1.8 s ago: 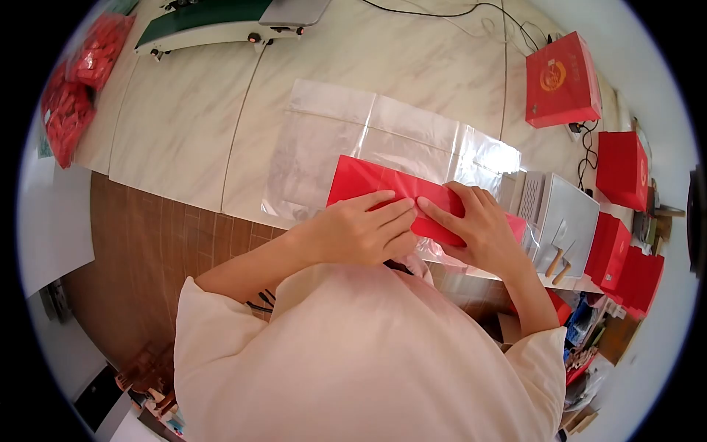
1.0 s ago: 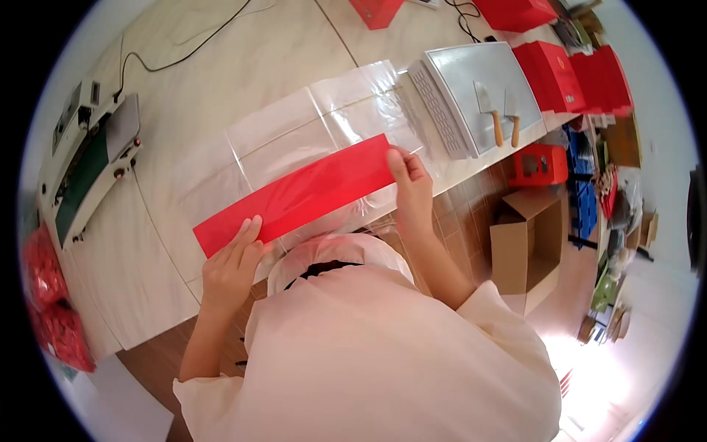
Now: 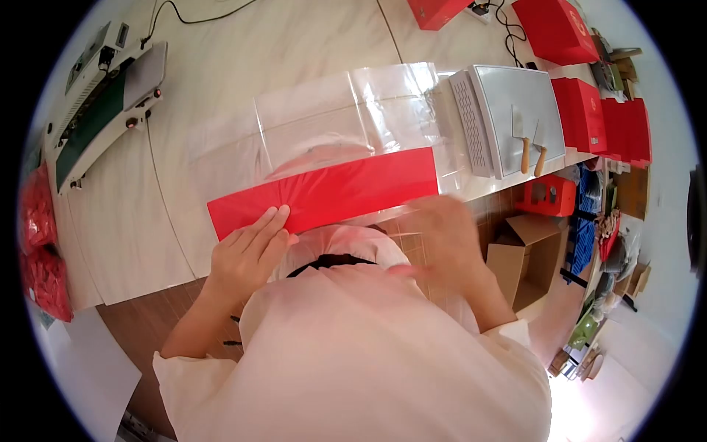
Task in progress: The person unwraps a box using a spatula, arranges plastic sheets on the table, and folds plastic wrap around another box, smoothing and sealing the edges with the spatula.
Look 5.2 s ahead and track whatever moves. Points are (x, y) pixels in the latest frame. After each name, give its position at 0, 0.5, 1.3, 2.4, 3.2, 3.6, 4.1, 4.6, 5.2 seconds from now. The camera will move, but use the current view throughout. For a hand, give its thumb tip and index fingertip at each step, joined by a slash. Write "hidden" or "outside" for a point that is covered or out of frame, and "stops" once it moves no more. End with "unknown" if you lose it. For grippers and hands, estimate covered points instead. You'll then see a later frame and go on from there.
red box in clear film: (326, 193) (318, 180) (298, 180) (298, 195) (308, 197) (306, 199) (303, 197) stops
clear plastic wrap: (326, 199) (325, 196) (300, 189) (289, 200) (310, 204) (308, 204) (304, 200) (303, 202) (297, 200)
left hand: (291, 234)/(273, 237) (290, 232)/(272, 230) (286, 225)/(274, 219) (238, 236)/(227, 226) (239, 238)/(229, 235) (241, 237)/(229, 235) (236, 224)/(225, 229) stops
right hand: (411, 229)/(428, 207) (462, 207)/(461, 199) (310, 227)/(303, 189) (307, 201)/(309, 196) (405, 193)/(418, 187) (407, 193)/(419, 187) (402, 185)/(411, 180) (285, 253)/(257, 240) (286, 244)/(265, 225)

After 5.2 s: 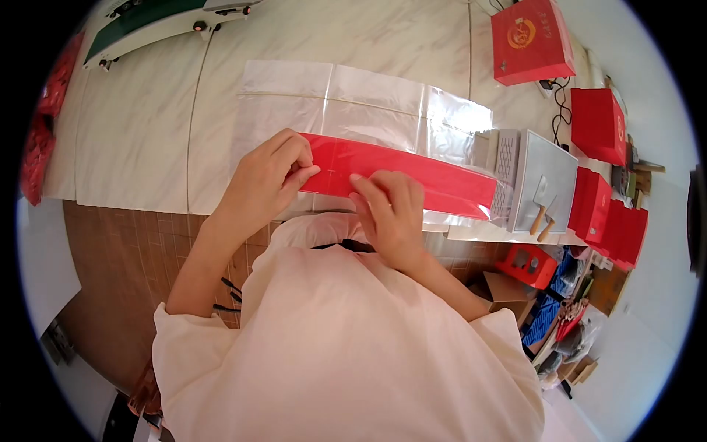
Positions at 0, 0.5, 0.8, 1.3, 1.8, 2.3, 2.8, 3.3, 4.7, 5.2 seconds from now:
red box in clear film: (395, 172) (393, 174) (392, 173) (394, 173) (391, 171) (396, 176) (408, 180) (411, 183) (422, 182) (415, 180)
clear plastic wrap: (393, 175) (382, 178) (384, 179) (389, 178) (386, 176) (396, 180) (408, 183) (410, 187) (420, 184) (414, 185)
left hand: (311, 170)/(300, 168) (318, 186)/(312, 167) (310, 180)/(306, 173) (313, 175)/(307, 171) (316, 167)/(307, 164) (320, 176)/(313, 170) (375, 198)/(373, 188) (374, 202)/(369, 196) (375, 179)/(368, 174) (377, 181)/(370, 177)
right hand: (353, 211)/(351, 183) (363, 189)/(375, 172) (364, 194)/(380, 176) (406, 191)/(417, 184) (406, 185)/(416, 178) (433, 195)/(445, 187) (431, 207)/(442, 194) (445, 218)/(450, 211) (555, 215)/(557, 219) (403, 247)/(400, 222)

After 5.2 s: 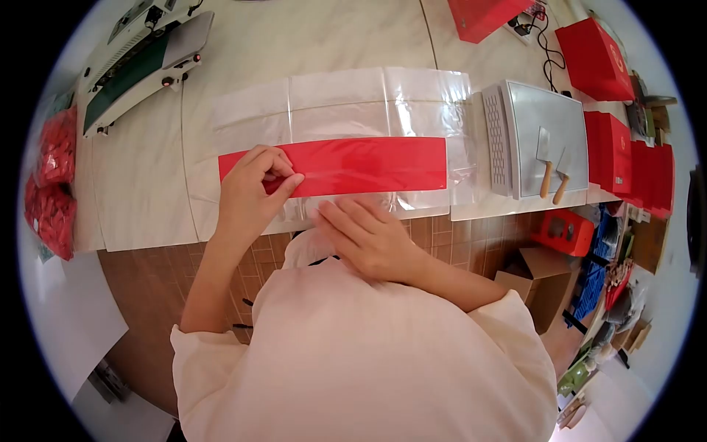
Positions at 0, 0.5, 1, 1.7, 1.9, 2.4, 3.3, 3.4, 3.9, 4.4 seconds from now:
red box in clear film: (337, 167) (333, 166) (335, 168) (356, 166) (355, 167) (333, 167) (328, 169) (331, 168) (332, 169) (354, 166)
clear plastic wrap: (337, 172) (333, 169) (335, 171) (356, 169) (355, 170) (333, 169) (329, 172) (331, 171) (331, 172) (353, 169)
wide metal spatula with wooden handle: (545, 154) (545, 154) (545, 154) (544, 150) (544, 149) (367, 204) (384, 134) (393, 125) (374, 181) (417, 174)
left hand: (296, 179)/(285, 177) (297, 171)/(283, 167) (289, 172)/(275, 153) (286, 173)/(270, 152) (285, 173)/(269, 150) (294, 174)/(271, 151) stops
right hand: (340, 239)/(321, 214) (335, 224)/(321, 184) (367, 214)/(357, 178) (539, 175)/(553, 180) (539, 164)/(547, 172) (431, 207)/(423, 190) (441, 139)/(437, 127) (449, 130)/(448, 121) (387, 242)/(400, 221) (418, 233)/(437, 212)

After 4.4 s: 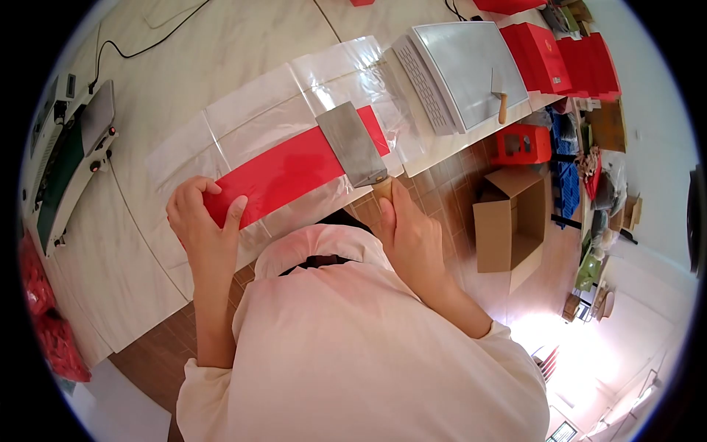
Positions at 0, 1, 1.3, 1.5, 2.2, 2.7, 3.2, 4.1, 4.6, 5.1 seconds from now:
red box in clear film: (293, 168) (274, 181) (261, 187) (251, 192) (257, 184) (272, 182) (273, 175) (286, 171) (282, 165) (282, 165)
clear plastic wrap: (293, 171) (274, 184) (261, 187) (252, 194) (241, 196) (243, 201) (231, 203) (226, 205) (204, 214) (204, 214)
wide metal spatula with wooden handle: (356, 150) (377, 138) (294, 209) (264, 241) (233, 161) (258, 109) (255, 227) (232, 239) (206, 226) (191, 204)
left hand: (240, 200)/(214, 189) (238, 201)/(211, 188) (200, 208)/(178, 201) (155, 241)/(145, 237) (204, 242)/(172, 205) (200, 236)/(183, 223) (194, 253)/(195, 247) (189, 246)/(194, 221) (136, 217)/(147, 192) (143, 206)/(158, 186)
right hand: (380, 205)/(389, 178) (402, 187)/(405, 172) (363, 197)/(355, 178) (324, 207)/(310, 192) (295, 133)/(292, 123) (329, 110)/(323, 97) (323, 202)/(307, 186) (297, 213)/(282, 198) (267, 197)/(255, 182) (250, 173)/(238, 160)

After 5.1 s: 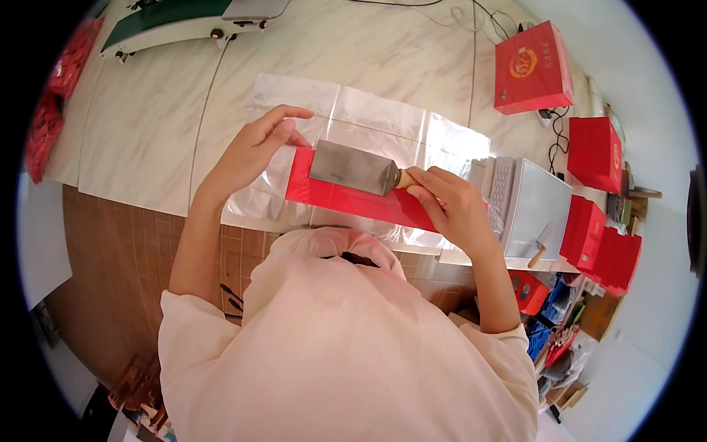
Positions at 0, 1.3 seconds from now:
clear plastic wrap: (381, 197) (306, 172)
wide metal spatula with wooden handle: (361, 170) (326, 196)
left hand: (293, 120)/(311, 118) (271, 167)/(267, 183)
right hand: (411, 190)/(409, 173) (377, 200)/(368, 182)

